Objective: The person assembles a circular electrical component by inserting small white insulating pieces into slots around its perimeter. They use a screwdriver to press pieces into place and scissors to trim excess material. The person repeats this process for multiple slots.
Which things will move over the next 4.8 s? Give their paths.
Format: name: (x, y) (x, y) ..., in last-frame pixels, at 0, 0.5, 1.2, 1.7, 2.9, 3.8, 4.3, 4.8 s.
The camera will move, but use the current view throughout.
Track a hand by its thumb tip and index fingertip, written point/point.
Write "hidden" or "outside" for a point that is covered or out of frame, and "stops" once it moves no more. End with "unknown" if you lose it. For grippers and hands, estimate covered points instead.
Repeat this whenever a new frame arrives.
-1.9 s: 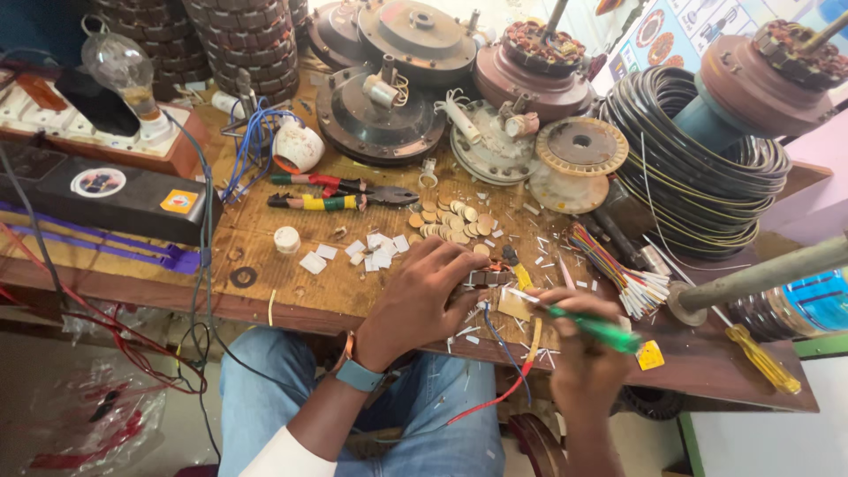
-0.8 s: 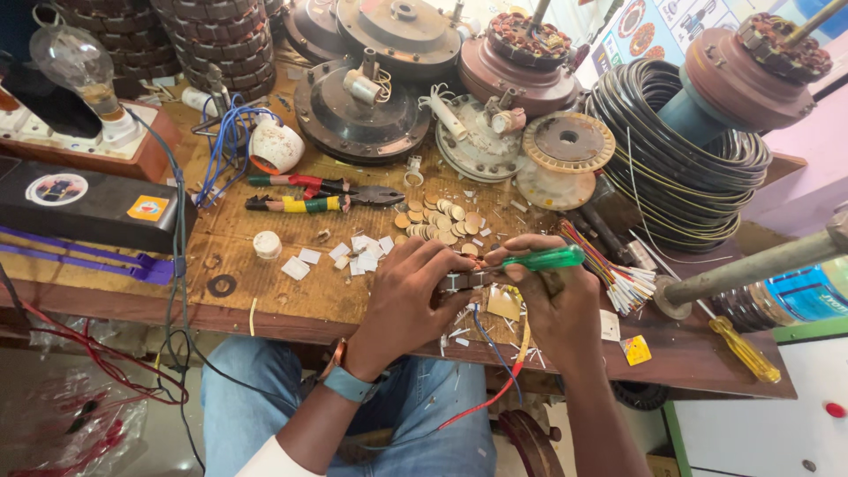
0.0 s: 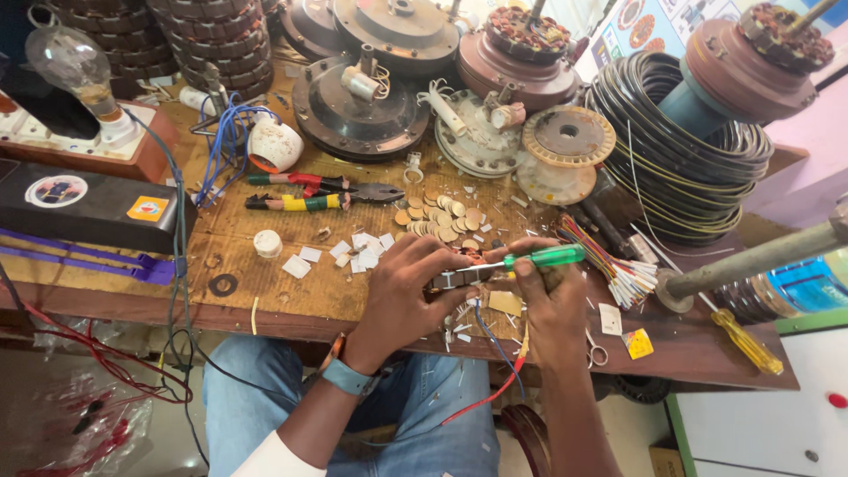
green-handled screwdriver: (533, 260) (598, 286) (549, 326) (544, 336) (551, 319) hidden hidden hidden
copper-wound stator with shaft: (460, 276) (467, 270) (466, 281) (472, 281) (460, 279) (479, 268) stops
left hand: (475, 292)/(468, 262) (450, 287)/(476, 249) (457, 304)/(472, 265) (470, 304)/(479, 267) (450, 300)/(466, 263) (481, 284)/(489, 253) unknown
right hand: (517, 259)/(511, 248) (594, 282)/(583, 271) (528, 321)/(530, 309) (521, 329)/(529, 313) (531, 313)/(534, 300) unknown

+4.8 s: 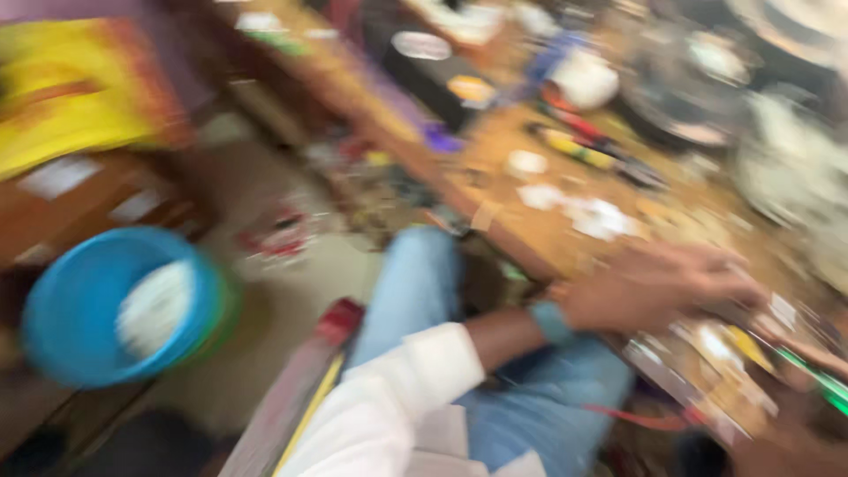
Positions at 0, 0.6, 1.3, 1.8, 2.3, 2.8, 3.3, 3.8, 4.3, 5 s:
green-handled screwdriver: hidden (752, 408) outside (752, 273) stops
copper-wound stator with shaft: (722, 302) (710, 297) (697, 293) (691, 296) (698, 300) (674, 292) (703, 295) stops
small white insulating paper piece: (550, 195) (550, 195) (550, 195) (550, 195) (550, 195) (550, 195) (549, 197) (547, 199) (546, 202) (524, 280)
left hand: (705, 314)/(756, 302) (673, 311)/(735, 303) (645, 305)/(710, 286) (646, 303)/(709, 288) (659, 309)/(713, 296) (648, 296)/(671, 273) (612, 244)/(628, 204) (529, 214)/(549, 191) (512, 256)/(542, 208) (503, 297)/(528, 264)

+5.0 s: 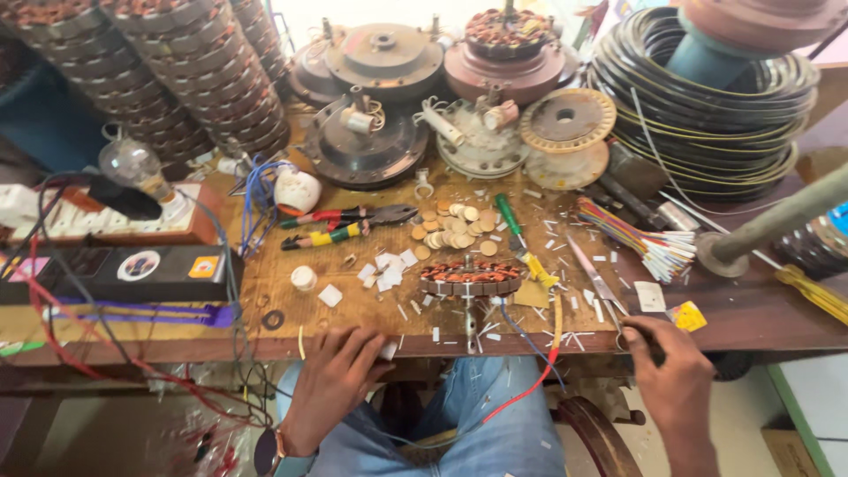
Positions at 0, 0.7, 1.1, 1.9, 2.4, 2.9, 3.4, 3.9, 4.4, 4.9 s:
metal scissors: (603, 290) (601, 291) (614, 308) (593, 371) (546, 391) (541, 385) (525, 381) (596, 382) (587, 384) (573, 427)
small white insulating paper piece: (388, 350) hidden hidden (497, 380) (522, 340) (517, 341) (494, 336) (475, 345) (498, 416) hidden
left hand: (385, 375)/(380, 336) (376, 393)/(376, 379) (357, 371)/(361, 368) (483, 371)/(491, 366) (518, 330)/(516, 331) (507, 329)/(505, 330) (487, 323)/(488, 328) (469, 344)/(486, 335) (491, 421)/(489, 405) (492, 430)/(488, 417)
right hand: (629, 330)/(634, 317) (637, 347)/(646, 328) (627, 366)/(646, 329) (554, 426)/(546, 391) outside/(502, 428) outside/(503, 434) outside/(511, 451) outside/(536, 434) (514, 423)/(521, 404) (504, 428)/(515, 417)

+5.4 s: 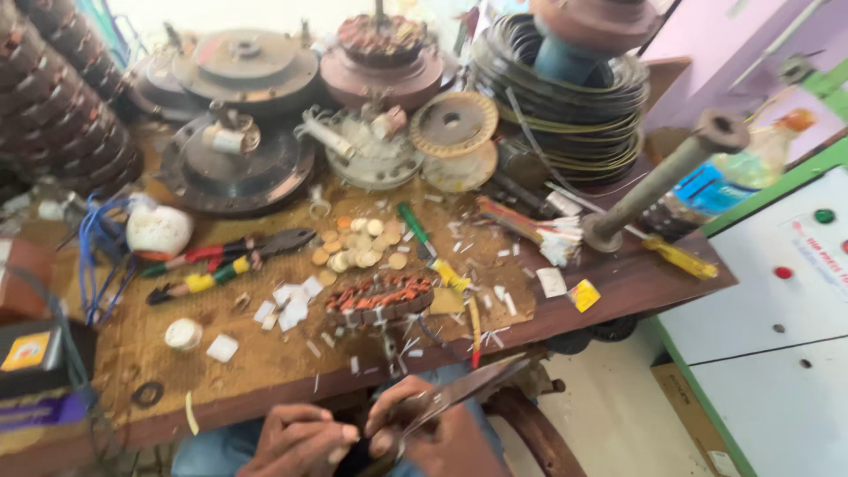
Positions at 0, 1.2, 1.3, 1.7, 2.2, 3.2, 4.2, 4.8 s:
metal scissors: (448, 397) (410, 465) (410, 465) (408, 464) (405, 458) (430, 433) hidden hidden
small white insulating paper piece: hidden (378, 418) (376, 419) (372, 416) (368, 413) (387, 395) hidden hidden
left hand: (352, 439)/(344, 421) (366, 413)/(366, 403) (366, 410)/(366, 403) (360, 412)/(361, 402) (357, 408)/(357, 399) (377, 388)/(378, 387) (401, 386)/(399, 383) unknown
right hand: (382, 444)/(385, 419) outside outside outside outside outside unknown

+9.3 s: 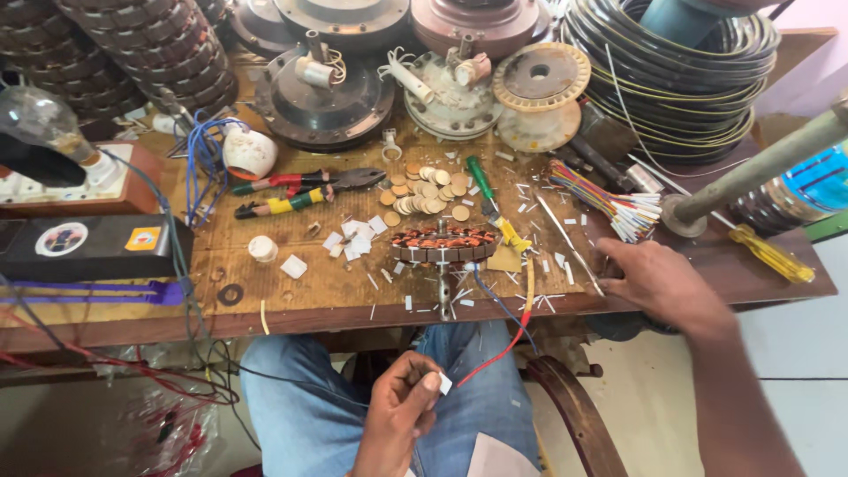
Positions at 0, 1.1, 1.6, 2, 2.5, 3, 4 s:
small white insulating paper piece: (443, 383) (478, 334) (468, 337) (455, 324) (473, 325) (466, 327) (475, 354)
left hand: (435, 376)/(437, 379) (469, 344)/(467, 333) (458, 337)/(459, 335) (442, 329)/(443, 319) (479, 335)/(471, 323) (463, 335)/(460, 322) (472, 356)/(467, 357)
right hand: (596, 289)/(595, 260) (486, 350)/(491, 335) (475, 344)/(483, 325) (462, 327)/(462, 317) (491, 327)/(482, 323) (477, 328)/(478, 315) (481, 360)/(486, 345)

